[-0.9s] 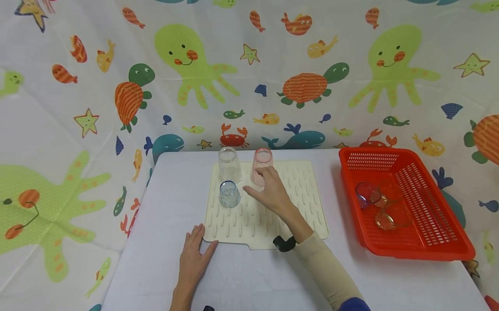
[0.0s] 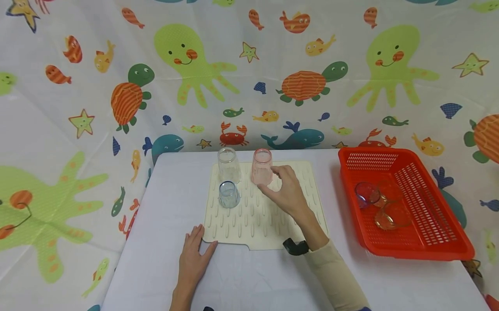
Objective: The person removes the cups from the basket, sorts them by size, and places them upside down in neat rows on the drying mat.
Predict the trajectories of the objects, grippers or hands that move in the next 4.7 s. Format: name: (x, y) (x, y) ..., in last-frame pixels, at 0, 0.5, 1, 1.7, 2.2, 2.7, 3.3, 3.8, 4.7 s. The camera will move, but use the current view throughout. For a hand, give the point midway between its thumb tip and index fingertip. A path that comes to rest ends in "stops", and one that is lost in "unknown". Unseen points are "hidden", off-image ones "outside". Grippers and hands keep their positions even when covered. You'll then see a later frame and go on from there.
right hand: (261, 177) (272, 179) (286, 181) (300, 186) (321, 189) (349, 191) (378, 200) (389, 211) (395, 218)

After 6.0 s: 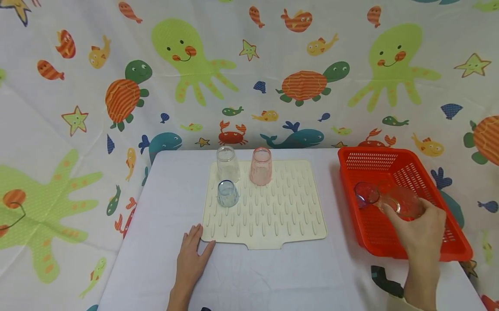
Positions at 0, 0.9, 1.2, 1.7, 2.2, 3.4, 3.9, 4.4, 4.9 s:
small yellow-green transparent cup: (400, 203) (356, 196) (342, 197) (322, 202) (302, 209) (270, 227) (270, 234) (270, 238) (268, 235)
right hand: (400, 203) (355, 198) (338, 199) (316, 204) (294, 211) (265, 229) (262, 236) (263, 241) (256, 240)

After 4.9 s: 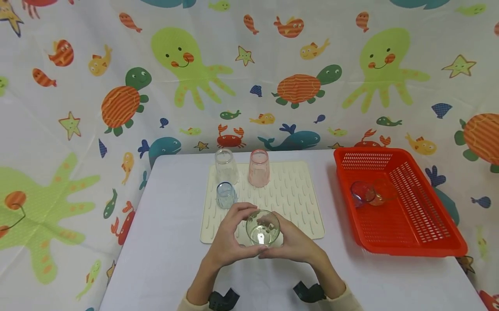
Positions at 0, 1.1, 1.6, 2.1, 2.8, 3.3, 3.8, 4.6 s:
small yellow-green transparent cup: (263, 229) (263, 228) (261, 212) (262, 197) (264, 193) (260, 194) stops
left hand: (259, 230) (244, 229) (234, 235) (217, 234) (205, 234) unknown
right hand: (253, 238) (266, 226) (262, 209) (261, 195) (260, 188) (254, 189) (254, 191) (258, 188)

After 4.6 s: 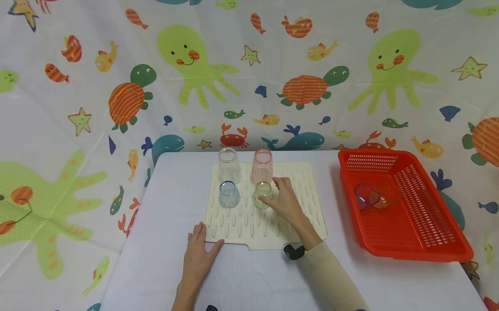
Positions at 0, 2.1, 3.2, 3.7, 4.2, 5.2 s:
right hand: (261, 188) (311, 185) (348, 189) (365, 190) (368, 195) (362, 209)

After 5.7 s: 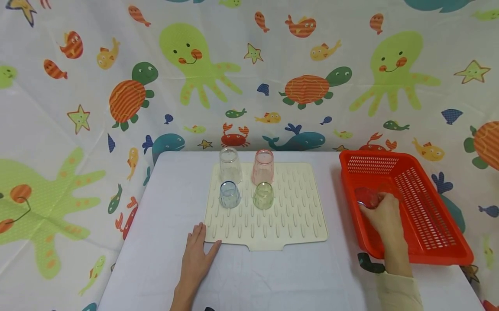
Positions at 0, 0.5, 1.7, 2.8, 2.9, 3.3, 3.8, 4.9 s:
large blue transparent cup: (367, 199) (369, 200) (381, 198) (376, 196) (373, 196) (351, 199) (327, 203) (311, 207)
right hand: (365, 203) (368, 204) (381, 200) (376, 198) (372, 198) (349, 202) (324, 206) (306, 210)

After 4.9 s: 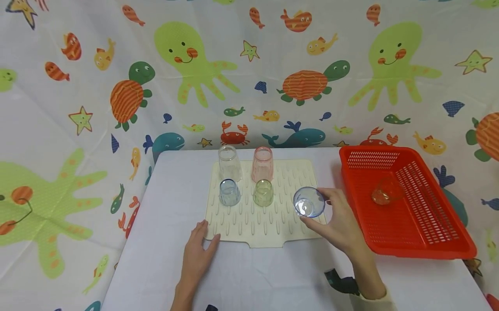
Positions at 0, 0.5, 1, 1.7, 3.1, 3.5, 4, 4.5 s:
large blue transparent cup: (309, 203) (285, 210) (276, 219) (271, 231) (260, 227) (264, 230) stops
left hand: (208, 229) (245, 222) (266, 223) (268, 234) (253, 227) (246, 229) (248, 236) (241, 236)
right hand: (305, 207) (282, 214) (273, 221) (267, 234) (262, 236) (269, 232) (267, 230) (264, 228)

